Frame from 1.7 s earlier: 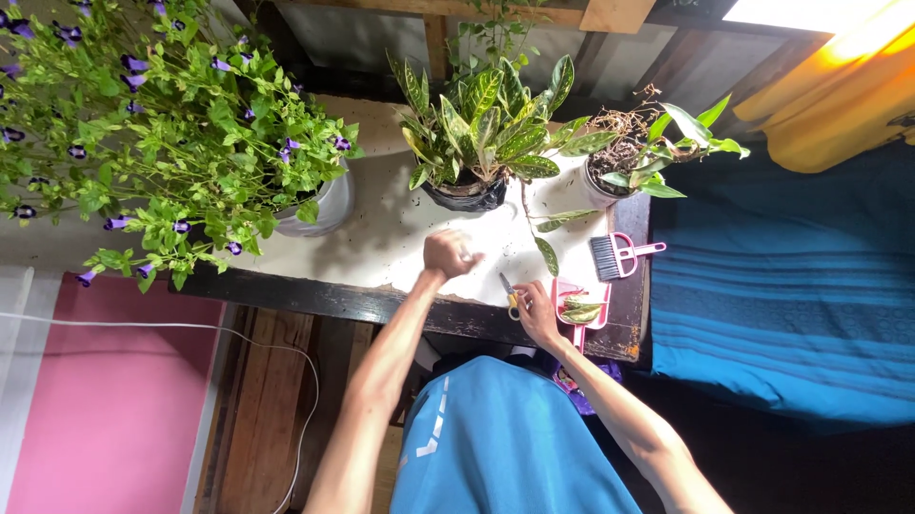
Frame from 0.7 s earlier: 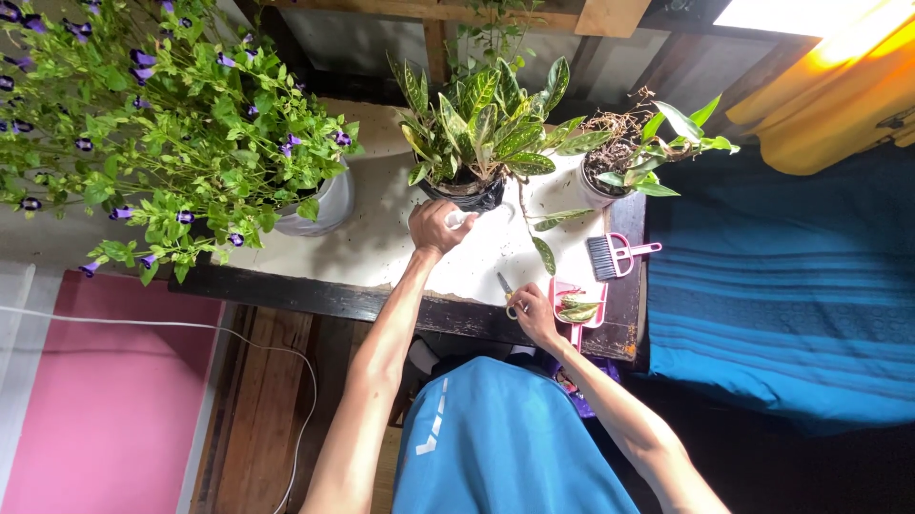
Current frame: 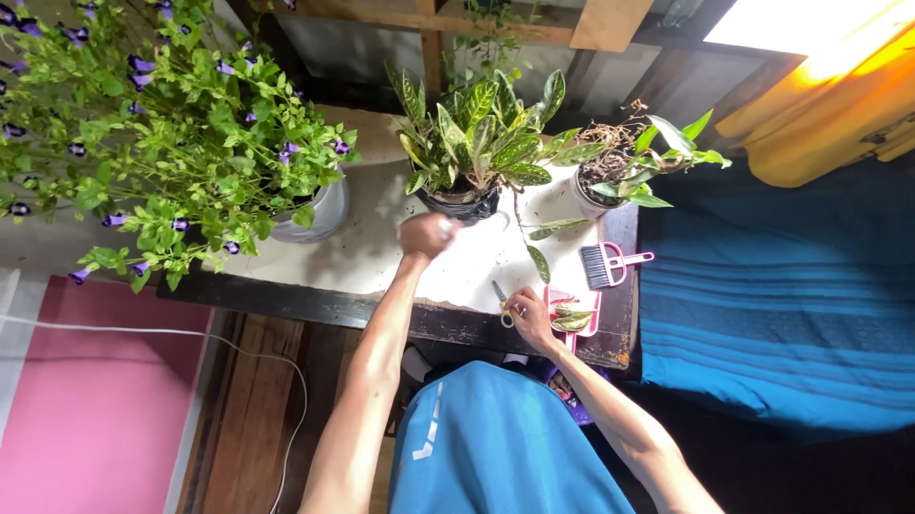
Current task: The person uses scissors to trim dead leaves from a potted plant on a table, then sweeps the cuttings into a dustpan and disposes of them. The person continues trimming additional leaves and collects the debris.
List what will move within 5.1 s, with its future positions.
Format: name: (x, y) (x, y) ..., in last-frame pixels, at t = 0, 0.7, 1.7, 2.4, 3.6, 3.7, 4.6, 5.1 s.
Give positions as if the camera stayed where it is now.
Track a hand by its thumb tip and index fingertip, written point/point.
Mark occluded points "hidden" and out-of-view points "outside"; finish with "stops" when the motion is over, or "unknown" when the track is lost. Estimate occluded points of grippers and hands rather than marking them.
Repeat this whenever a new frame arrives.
small white spray bottle: (446, 228) (466, 230) (394, 86) (402, 79) (480, 224) (453, 211) (429, 222) (417, 228)
left hand: (460, 228)/(446, 226) (482, 251)/(465, 233) (460, 109)/(409, 100) (448, 87)/(421, 89) (487, 234)/(471, 222) (469, 201)/(467, 218) (470, 258)/(457, 242) (434, 221)/(425, 227)

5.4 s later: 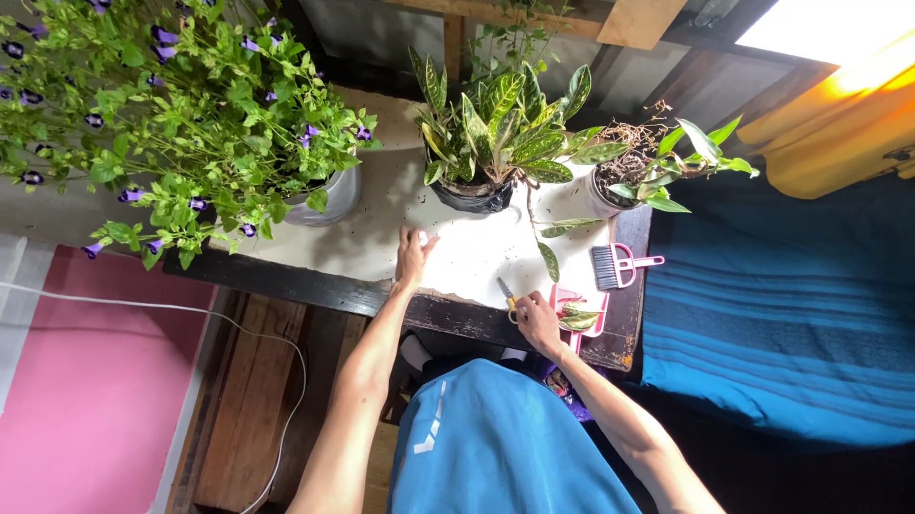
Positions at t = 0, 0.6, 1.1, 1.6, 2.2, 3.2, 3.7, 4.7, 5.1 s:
small white spray bottle: (422, 238) (403, 250) stops
yellow-handled scissors: (510, 300) (511, 299) (514, 305) (519, 276) (509, 222) (491, 198) (492, 195) (541, 235) (604, 256)
left hand: (437, 234)/(426, 235) (421, 243)/(409, 233) (441, 235)/(437, 234) (472, 195)/(464, 194) (466, 187)/(459, 190) (471, 185)/(468, 184) (471, 187)/(468, 186) (499, 239)/(490, 240) (557, 293)/(550, 290)
right hand: (518, 311)/(516, 305) (515, 315)/(515, 297) (516, 319)/(518, 302) (515, 287)/(515, 271) (504, 232)/(505, 218) (483, 202)/(487, 190) (484, 196)/(489, 190) (535, 246)/(536, 222) (592, 264)/(602, 243)

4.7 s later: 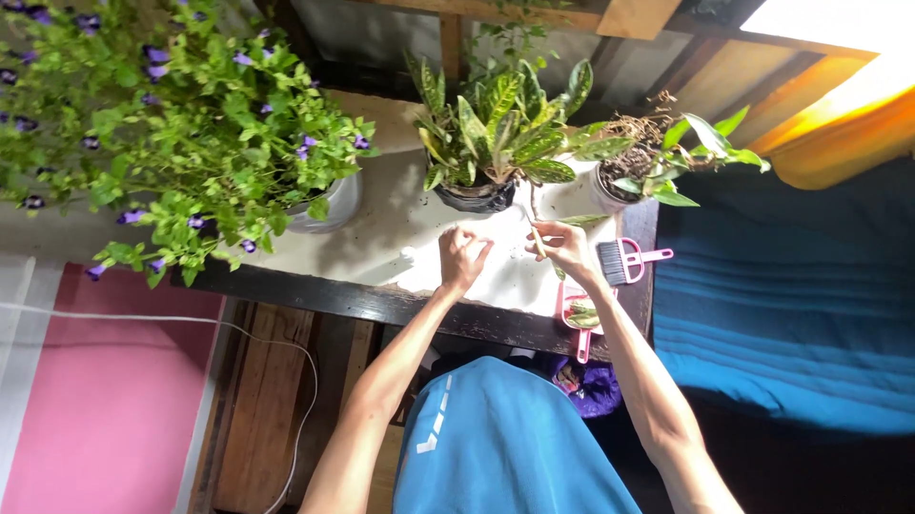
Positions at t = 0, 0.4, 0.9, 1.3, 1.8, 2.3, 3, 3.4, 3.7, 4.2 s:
yellow-handled scissors: (536, 237) (600, 256) (666, 299) (663, 312) (661, 311) (662, 310) (561, 268) (518, 229) (511, 221) (493, 217)
left hand: (495, 241)/(486, 243) (555, 294)/(548, 291) (601, 299)/(596, 297) (619, 305)/(615, 302) (620, 307)/(614, 303) (617, 302)/(628, 286) (461, 206)/(458, 208) (465, 186)/(461, 194) (465, 185)/(463, 195) (454, 188)/(456, 193)
right hand: (530, 249)/(531, 223) (589, 265)/(599, 243) (656, 299)/(666, 288) (653, 309)/(662, 299) (652, 310)/(662, 301) (653, 308)/(665, 302) (565, 280)/(565, 256) (512, 246)/(517, 220) (504, 236)/(510, 216) (488, 232)/(493, 213)

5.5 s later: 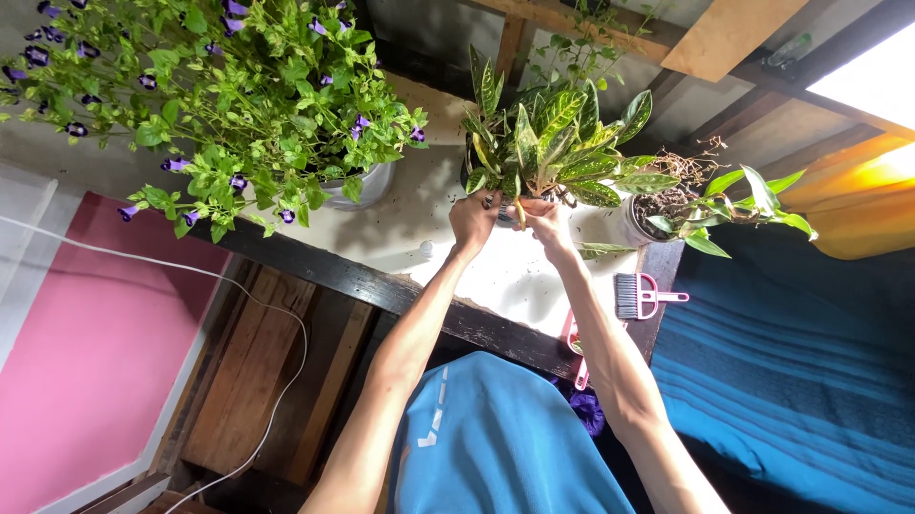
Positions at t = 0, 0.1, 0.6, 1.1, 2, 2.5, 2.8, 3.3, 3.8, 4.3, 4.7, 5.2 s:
right hand: (510, 211)/(517, 203) (511, 214)/(517, 206) (518, 225)/(524, 215) (511, 220)/(518, 211) (508, 218)/(513, 207) (515, 237)/(519, 215) (511, 225)/(517, 212) (509, 212)/(515, 203) (505, 214)/(512, 205) (512, 225)/(515, 210) stops

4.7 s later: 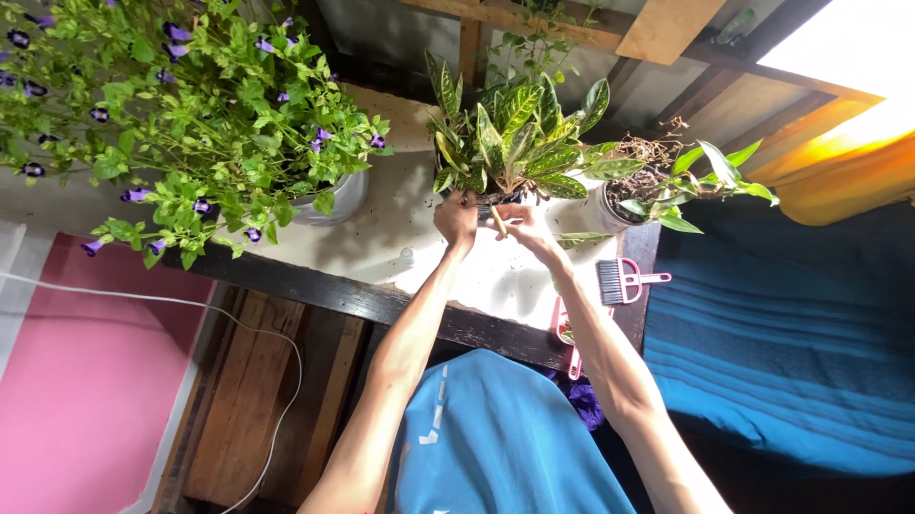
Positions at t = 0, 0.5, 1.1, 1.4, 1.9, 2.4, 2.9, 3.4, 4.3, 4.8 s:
yellow-handled scissors: (497, 220) (497, 217) (506, 230) (544, 267) (627, 309) (623, 336) (620, 333) (610, 328) (521, 302) (512, 307)
left hand: (467, 192)/(474, 204) (472, 201)/(475, 201) (479, 218)/(479, 215) (492, 259)/(486, 258) (566, 327)/(569, 325) (588, 321)/(595, 299) (585, 334)/(589, 306) (556, 333)/(572, 312) (502, 295)/(496, 272) (505, 310)/(505, 287)
right hand: (490, 226)/(490, 212) (489, 221)/(489, 213) (497, 234)/(496, 226) (537, 278)/(536, 262) (631, 302)/(643, 295) (628, 333)/(643, 325) (628, 338)/(641, 319) (621, 334)/(635, 319) (531, 316)/(529, 312) (596, 343)/(609, 346)

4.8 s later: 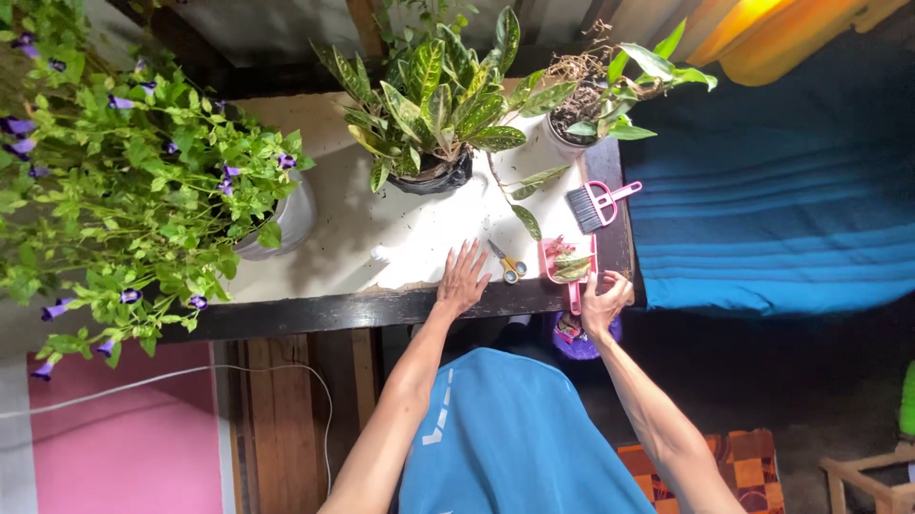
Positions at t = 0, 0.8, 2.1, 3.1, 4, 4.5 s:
pink dustpan: (569, 260) (565, 261) (562, 280) (568, 280) (636, 310) (646, 343)
bunch of leaf cuttings: (569, 264) (569, 264) (569, 264) (564, 277) (641, 322) (657, 355)
left hand: (492, 273)/(486, 251) (500, 280)/(495, 257) (470, 282)/(457, 262) (556, 316)/(554, 292) (597, 324)/(606, 300) (599, 321)/(605, 296)
right hand: (590, 274)/(603, 272) (560, 294)/(582, 284) (574, 305)/(588, 304) (574, 310)/(573, 303) (650, 349)/(648, 340) (650, 378)/(650, 371)

